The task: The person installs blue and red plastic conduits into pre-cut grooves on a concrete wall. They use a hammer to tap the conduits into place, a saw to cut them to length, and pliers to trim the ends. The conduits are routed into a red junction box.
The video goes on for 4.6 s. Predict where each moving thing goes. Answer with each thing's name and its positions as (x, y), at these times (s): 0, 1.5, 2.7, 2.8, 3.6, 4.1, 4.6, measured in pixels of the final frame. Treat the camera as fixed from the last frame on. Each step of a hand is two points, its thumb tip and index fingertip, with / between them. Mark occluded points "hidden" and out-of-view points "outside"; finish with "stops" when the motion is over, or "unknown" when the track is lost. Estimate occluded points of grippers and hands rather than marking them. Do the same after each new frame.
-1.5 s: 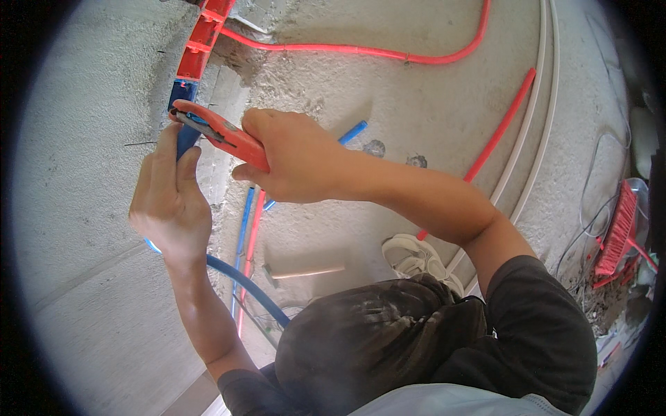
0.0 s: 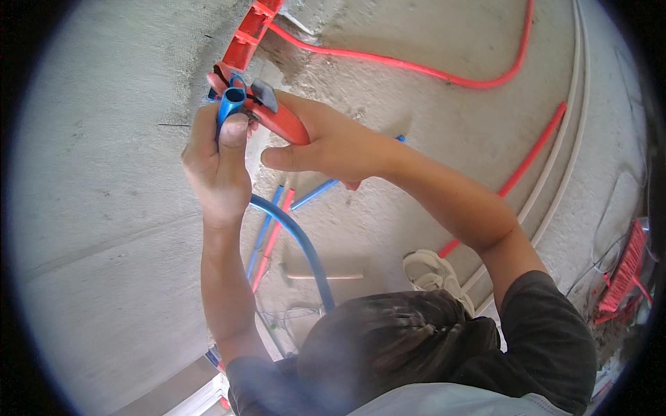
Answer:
red pipe cutter: (277, 116) (225, 179) (421, 112) stops
bent blue conduit: (273, 211) (266, 228) (317, 75) (311, 78) (338, 120) (325, 114) (320, 117)
left hand: (239, 110)/(238, 106) (203, 231)/(170, 180) (180, 60)/(184, 58) (193, 44)/(196, 39) (300, 194)/(295, 188) (297, 177)/(293, 172) (296, 184)/(289, 175)
right hand: (270, 165)/(258, 103) (254, 174)/(226, 139) (311, 86)/(312, 69) (305, 84)/(304, 76) (329, 82)/(330, 76) (317, 69)/(316, 61) (311, 74)/(318, 70)

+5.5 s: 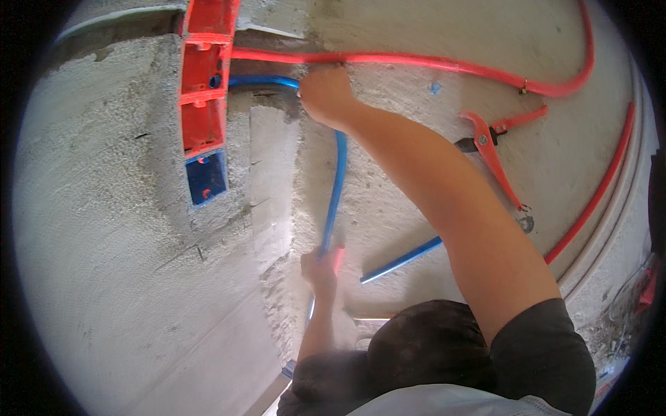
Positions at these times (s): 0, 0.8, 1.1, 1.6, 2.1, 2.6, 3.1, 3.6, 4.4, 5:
red pipe cutter: (488, 147) (488, 147) (488, 147) (488, 147) (488, 147) (488, 147) (488, 147) (492, 154) (379, 277) (349, 276)
bent blue conduit: (341, 156) (348, 165) (358, 161) (355, 176) (356, 161) (353, 170) (356, 160) (341, 167) stops
left hand: (331, 254)/(323, 246) (329, 259)/(326, 248) (337, 250)/(328, 243) (333, 256)/(319, 249) (334, 247)/(324, 245) (336, 245)/(327, 242) (338, 243)/(327, 240) (335, 246)/(322, 244) (333, 239)/(329, 235) (333, 239)/(335, 240)
right hand: (310, 95)/(311, 96) (313, 104)/(316, 105) (316, 88)/(325, 83) (319, 63)/(334, 47) (321, 51)/(335, 30) (310, 63)/(326, 43) (322, 58)/(341, 44) (506, 167)/(508, 93) (398, 283)/(401, 262) (362, 281)/(370, 277)

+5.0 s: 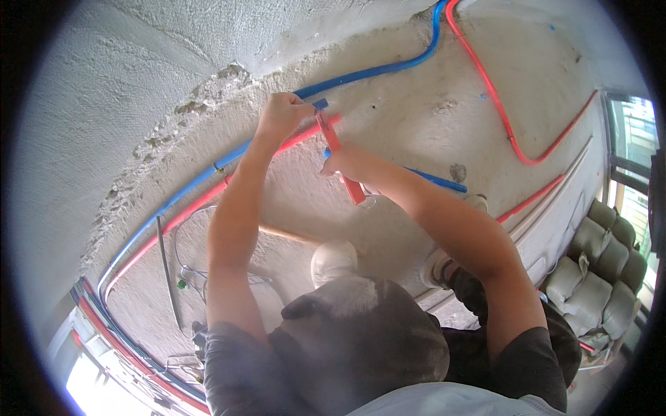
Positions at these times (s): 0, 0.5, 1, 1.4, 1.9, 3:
red pipe cutter: (335, 148) (332, 134) (332, 137) (332, 143) (332, 139) (372, 192)
bent blue conduit: (387, 69) (387, 69) (387, 69) (387, 69) (387, 69) (411, 84)
long blue conduit: (187, 188) (190, 183) (191, 180) (191, 183) (195, 180) (202, 164)
left hand: (311, 110)/(305, 114) (310, 109)/(307, 111) (309, 117)/(309, 107) (308, 119)/(307, 110) (310, 122)/(307, 110) (323, 120)/(307, 113)
right hand: (324, 169)/(331, 172) (317, 153)/(327, 152) (321, 161)/(334, 151) (330, 162)/(336, 152) (314, 159)/(336, 165) (360, 109)/(358, 100)

